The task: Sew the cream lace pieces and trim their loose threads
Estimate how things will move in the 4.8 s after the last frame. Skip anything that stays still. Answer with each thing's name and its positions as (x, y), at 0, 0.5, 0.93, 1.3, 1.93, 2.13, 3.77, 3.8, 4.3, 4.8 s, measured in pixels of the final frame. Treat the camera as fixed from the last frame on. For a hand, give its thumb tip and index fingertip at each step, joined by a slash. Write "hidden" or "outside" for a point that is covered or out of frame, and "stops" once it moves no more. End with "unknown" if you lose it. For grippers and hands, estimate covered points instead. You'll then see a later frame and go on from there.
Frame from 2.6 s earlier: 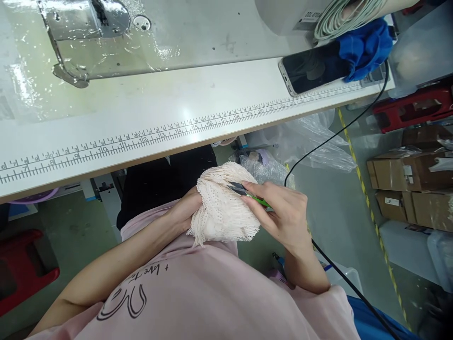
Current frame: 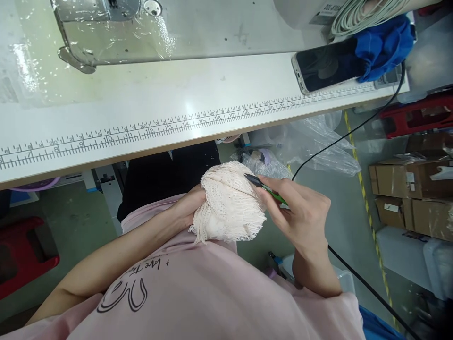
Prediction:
green-handled thread snips: (268, 190) (264, 193) (260, 190) (259, 189) (266, 202) (251, 208) (256, 205) (256, 206) (250, 210) (252, 212)
right hand: (259, 188)/(261, 182) (257, 193)/(257, 186) (253, 190)/(254, 184) (252, 189)/(252, 183) (259, 202)/(257, 194) (249, 210)/(247, 201) (252, 206)/(252, 197) (252, 207)/(252, 198) (248, 211)/(247, 203) (250, 212)/(249, 205)

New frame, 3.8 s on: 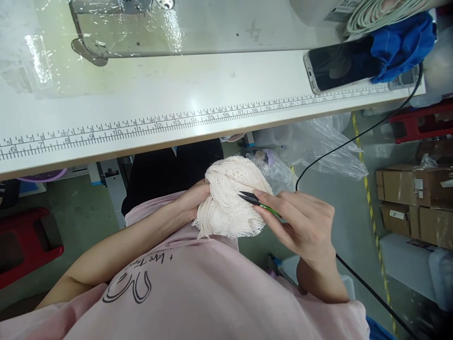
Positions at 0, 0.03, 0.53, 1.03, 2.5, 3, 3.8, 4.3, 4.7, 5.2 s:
green-handled thread snips: (260, 204) (261, 205) (255, 210) (256, 211) (254, 211) (268, 204) (282, 184) (270, 191) (271, 193) (267, 189)
left hand: (243, 184)/(247, 179) (244, 185)/(248, 181) (235, 196)/(235, 182) (229, 189)/(231, 184) (233, 185)/(240, 187) (231, 189)/(238, 184) (234, 184)/(238, 178) (234, 185)/(231, 177) stops
right hand: (257, 205)/(257, 196) (257, 206)/(258, 197) (253, 210)/(252, 202) (255, 211)/(254, 205) (254, 213)/(251, 206) (264, 204)/(266, 195) (273, 187)/(274, 176) (260, 194)/(257, 183) (261, 196)/(259, 186) (257, 189)/(253, 181)

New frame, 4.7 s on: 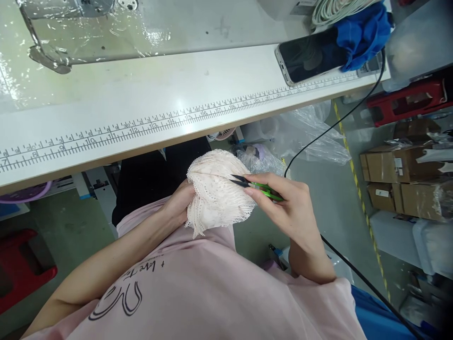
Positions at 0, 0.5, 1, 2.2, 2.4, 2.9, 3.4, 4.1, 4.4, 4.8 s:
green-handled thread snips: (256, 186) (253, 182) (254, 182) (237, 203) (237, 203) (251, 183) (258, 184) (250, 180) (258, 175) (254, 178)
left hand: (220, 183)/(219, 173) (220, 183)/(219, 173) (221, 187)/(219, 176) (221, 188)/(224, 178) (220, 189)/(225, 180) (223, 188)/(223, 184) (222, 185)/(225, 182) (223, 188)/(225, 183) (223, 189)/(222, 186) (224, 186)/(226, 182)
right hand: (248, 190)/(245, 180) (243, 184)/(239, 177) (246, 182)/(241, 176) (236, 203)/(233, 198) (237, 202)/(234, 197) (244, 181)/(246, 176) (249, 188)/(248, 178) (243, 182)/(240, 174) (249, 176)/(245, 169) (247, 181)/(242, 172)

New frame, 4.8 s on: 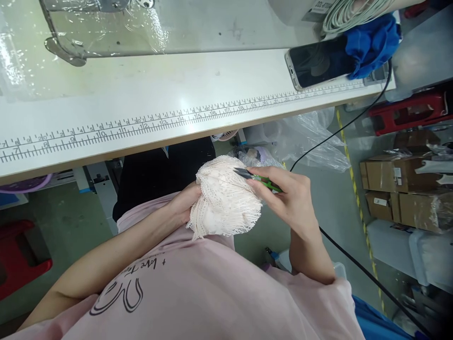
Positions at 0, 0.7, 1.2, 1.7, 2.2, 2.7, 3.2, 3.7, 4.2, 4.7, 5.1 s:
bundle of cream lace pieces: (225, 196) (220, 190) (221, 192) (216, 180) (222, 187) (224, 191) (225, 191) (225, 192) stops
green-handled thread snips: (258, 179) (244, 199) (242, 198) (259, 186) (273, 175) (269, 174) (270, 176) (278, 180) (269, 183) (278, 180) (278, 194)
left hand: (228, 186)/(230, 182) (220, 183)/(221, 176) (224, 189)/(224, 180) (207, 180)/(214, 171) (216, 183)/(220, 177) (219, 187)/(223, 178) (225, 186)/(226, 177) (221, 190)/(221, 176) (222, 193)/(223, 178) (230, 190)/(231, 176) (223, 194)/(222, 182)
right hand: (251, 181)/(247, 173) (243, 202)/(241, 194) (240, 200)/(237, 192) (251, 188)/(252, 178) (262, 179)/(261, 168) (259, 177)/(255, 170) (259, 176)/(256, 172) (266, 182)/(263, 174) (258, 186)/(253, 178) (266, 182)/(262, 175) (266, 198)/(262, 189)

